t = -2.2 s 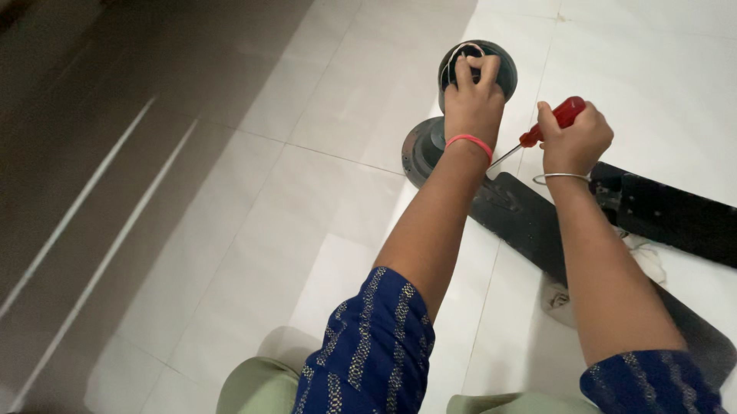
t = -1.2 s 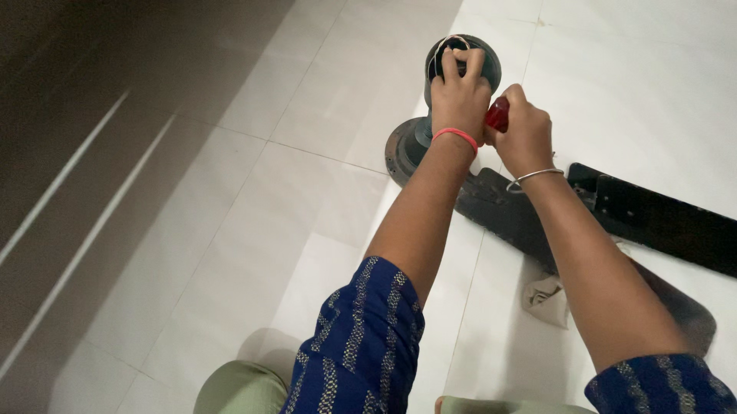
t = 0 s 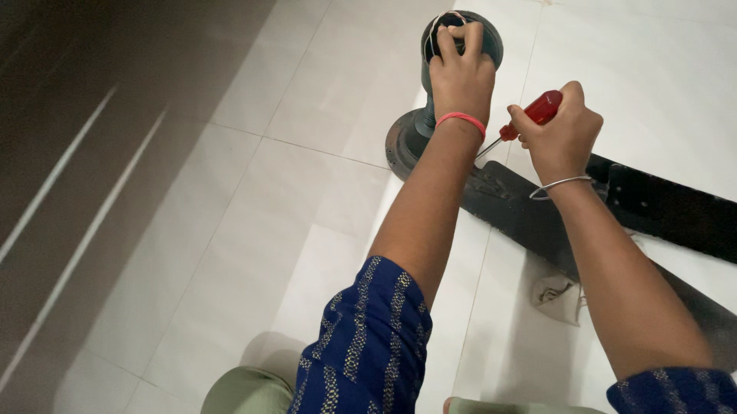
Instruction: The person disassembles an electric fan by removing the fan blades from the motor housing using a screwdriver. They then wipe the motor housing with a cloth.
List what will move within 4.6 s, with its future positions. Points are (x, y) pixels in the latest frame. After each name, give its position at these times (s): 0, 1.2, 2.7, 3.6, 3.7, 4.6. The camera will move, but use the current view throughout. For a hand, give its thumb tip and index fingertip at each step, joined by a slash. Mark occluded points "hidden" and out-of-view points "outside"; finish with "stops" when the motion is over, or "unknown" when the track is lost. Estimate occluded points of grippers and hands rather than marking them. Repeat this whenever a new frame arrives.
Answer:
red-handled screwdriver: (521, 124) (515, 125) (490, 130) (494, 138) (488, 141) (474, 138)
left hand: (467, 83)/(466, 69) (470, 85)/(468, 73) (471, 86)/(471, 82) (470, 81)/(473, 78) (472, 81)/(474, 78) (460, 275)/(405, 214)
right hand: (510, 104)/(549, 104) (500, 110)/(540, 110) (471, 137)/(494, 123) (480, 135)/(511, 127) (469, 141)/(504, 135) (466, 121)/(489, 119)

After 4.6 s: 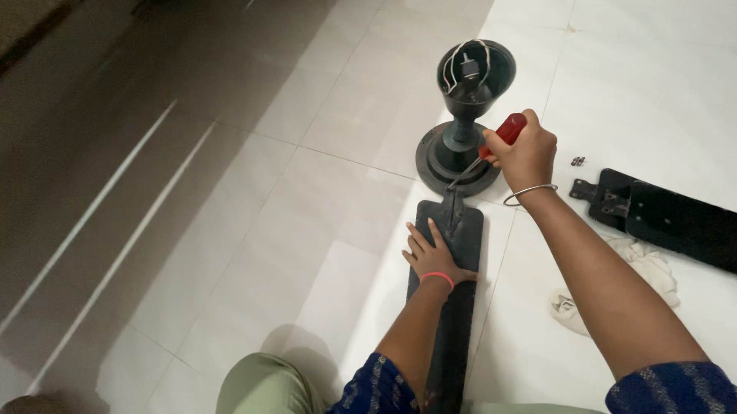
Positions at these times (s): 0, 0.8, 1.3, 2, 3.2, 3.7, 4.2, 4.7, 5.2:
red-handled screwdriver: (492, 146) (488, 141) (481, 151) (487, 140) (482, 143) (471, 148) (470, 145) (452, 150) (477, 156)
right hand: (484, 130)/(506, 129) (476, 126)/(513, 111) (466, 145)/(485, 147) (475, 123)/(501, 131) (469, 124)/(497, 131) (453, 136)/(476, 135) (451, 143)/(472, 141) (430, 152)/(457, 142) (480, 136)/(476, 149)

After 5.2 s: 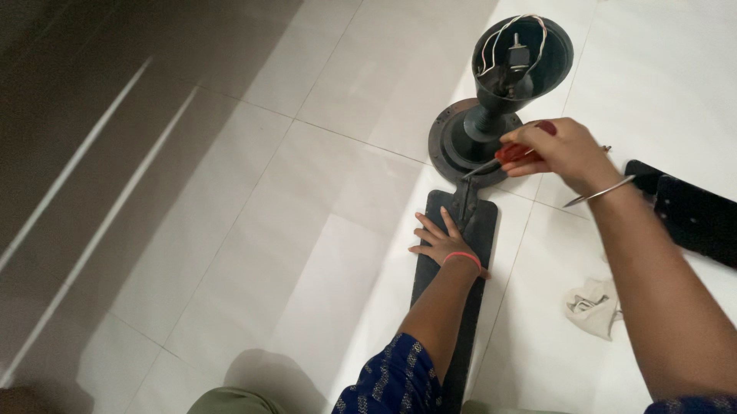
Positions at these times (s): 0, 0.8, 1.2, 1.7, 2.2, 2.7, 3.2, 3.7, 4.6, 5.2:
red-handled screwdriver: (508, 153) (504, 156) (500, 162) (496, 169) (482, 164) (532, 178) (543, 167) (545, 171) (555, 169) (544, 156)
right hand: (516, 132)/(506, 144) (512, 160)/(524, 150) (481, 171)/(482, 174) (498, 170)/(512, 151) (499, 152)/(506, 152) (559, 188)/(548, 167) (573, 190)/(573, 160) (571, 192)/(572, 164) (597, 142)/(604, 156) (571, 139)/(587, 145)

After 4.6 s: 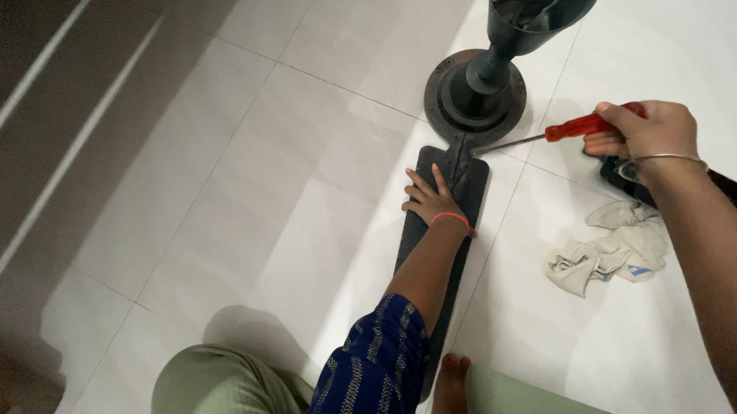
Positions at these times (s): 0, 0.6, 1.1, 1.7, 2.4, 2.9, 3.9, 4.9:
red-handled screwdriver: (557, 132) (549, 117) (539, 118) (538, 117) (491, 116) (495, 132) (500, 127) (520, 118)
right hand: (605, 105)/(608, 121) (581, 99)/(595, 108) (566, 104)/(584, 108) (564, 102)/(583, 107) (498, 113)/(498, 107) (516, 120)/(522, 126) (523, 117)/(527, 118) (524, 118)/(520, 99)

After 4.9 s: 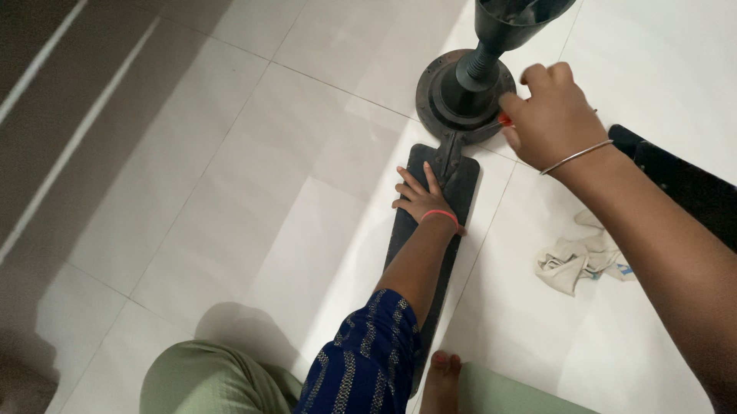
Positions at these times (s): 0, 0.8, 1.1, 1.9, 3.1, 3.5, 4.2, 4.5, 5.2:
red-handled screwdriver: (504, 120) (504, 124) (503, 121) (484, 123) (494, 117) (496, 117) (489, 119) (502, 122) (498, 130)
right hand: (508, 120)/(504, 101) (510, 121)/(538, 130) (506, 115)/(534, 113) (488, 118)/(513, 114) (492, 116)/(515, 99) (487, 116)/(513, 100) (495, 115)/(497, 107) (517, 117)/(528, 111) (517, 128)/(523, 122)

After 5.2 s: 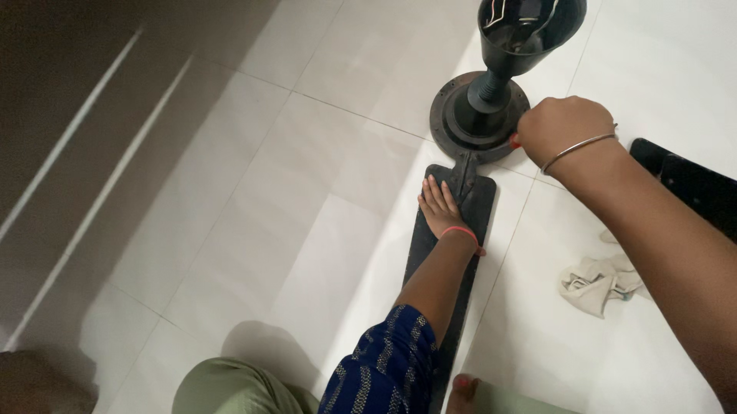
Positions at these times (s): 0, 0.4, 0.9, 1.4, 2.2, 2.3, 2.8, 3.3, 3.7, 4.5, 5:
red-handled screwdriver: (514, 141) (513, 137) (493, 141) (506, 133) (504, 127) (503, 127) (489, 137) (488, 134) (487, 137) (485, 143) (471, 131)
right hand: (533, 139)/(539, 133) (524, 132)/(533, 129) (513, 122)/(511, 119) (514, 135)/(523, 117) (511, 131)/(520, 112) (510, 131)/(519, 113) (493, 142)/(499, 126) (491, 135)/(509, 135) (455, 146)/(454, 145) (489, 135)/(505, 134) (469, 118)/(477, 94)

